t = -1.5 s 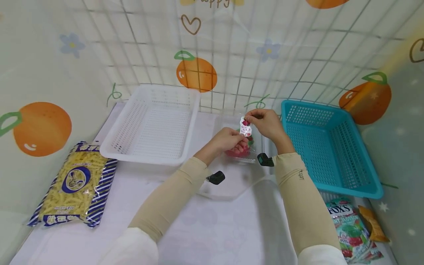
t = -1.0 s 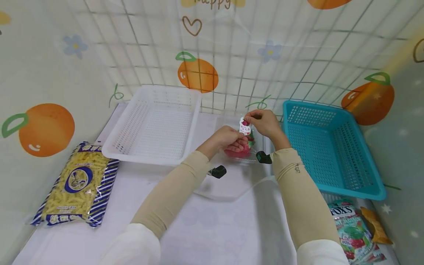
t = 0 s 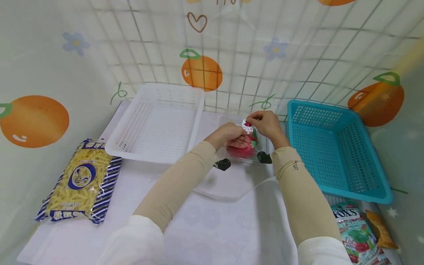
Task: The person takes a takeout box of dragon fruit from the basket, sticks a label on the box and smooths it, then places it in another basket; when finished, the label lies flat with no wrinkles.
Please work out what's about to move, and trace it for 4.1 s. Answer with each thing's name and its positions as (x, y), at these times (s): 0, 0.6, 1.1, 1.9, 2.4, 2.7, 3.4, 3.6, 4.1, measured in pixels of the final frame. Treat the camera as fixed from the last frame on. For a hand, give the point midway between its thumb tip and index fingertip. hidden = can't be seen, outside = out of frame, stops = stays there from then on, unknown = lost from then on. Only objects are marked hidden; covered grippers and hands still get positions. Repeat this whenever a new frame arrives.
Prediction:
left hand: (247, 136) (246, 137) (248, 138) (244, 125) (244, 128) (243, 129) (236, 123) (232, 127) (229, 137)
right hand: (246, 120) (245, 121) (246, 121) (245, 126) (246, 129) (248, 131) (262, 125) (264, 128) (264, 137)

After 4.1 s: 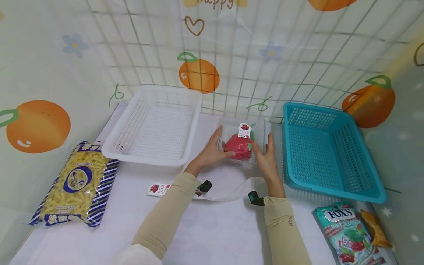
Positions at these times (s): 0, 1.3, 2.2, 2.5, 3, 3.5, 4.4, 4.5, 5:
white dragon fruit label sticker: (244, 130) (244, 131) (246, 126) (246, 123) (245, 122) (242, 119) (228, 115) (225, 115) (216, 114)
clear takeout box of dragon fruit: (242, 141) (240, 140) (242, 135) (242, 133) (241, 132) (238, 129) (224, 126) (221, 125) (212, 124)
left hand: (226, 139) (226, 142) (227, 138) (227, 136) (225, 134) (221, 132) (206, 128) (204, 128) (193, 127)
right hand: (260, 138) (256, 138) (259, 134) (261, 133) (260, 132) (257, 131) (236, 136) (234, 136) (224, 135)

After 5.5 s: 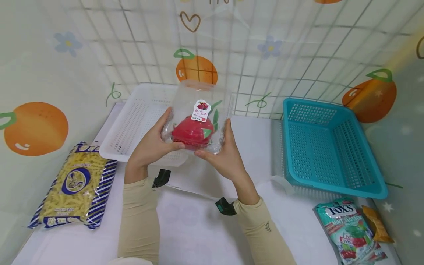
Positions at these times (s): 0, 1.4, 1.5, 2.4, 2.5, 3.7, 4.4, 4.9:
white dragon fruit label sticker: (201, 111) (168, 107) (166, 107) (155, 105) (154, 104) (156, 104) (157, 105) (158, 108)
clear takeout box of dragon fruit: (197, 121) (166, 118) (164, 117) (152, 116) (152, 115) (154, 114) stops
left hand: (178, 125) (146, 123) (144, 123) (132, 120) (131, 120) (132, 119) (135, 121) (136, 122)
right hand: (210, 132) (180, 127) (177, 126) (168, 126) (167, 126) unknown

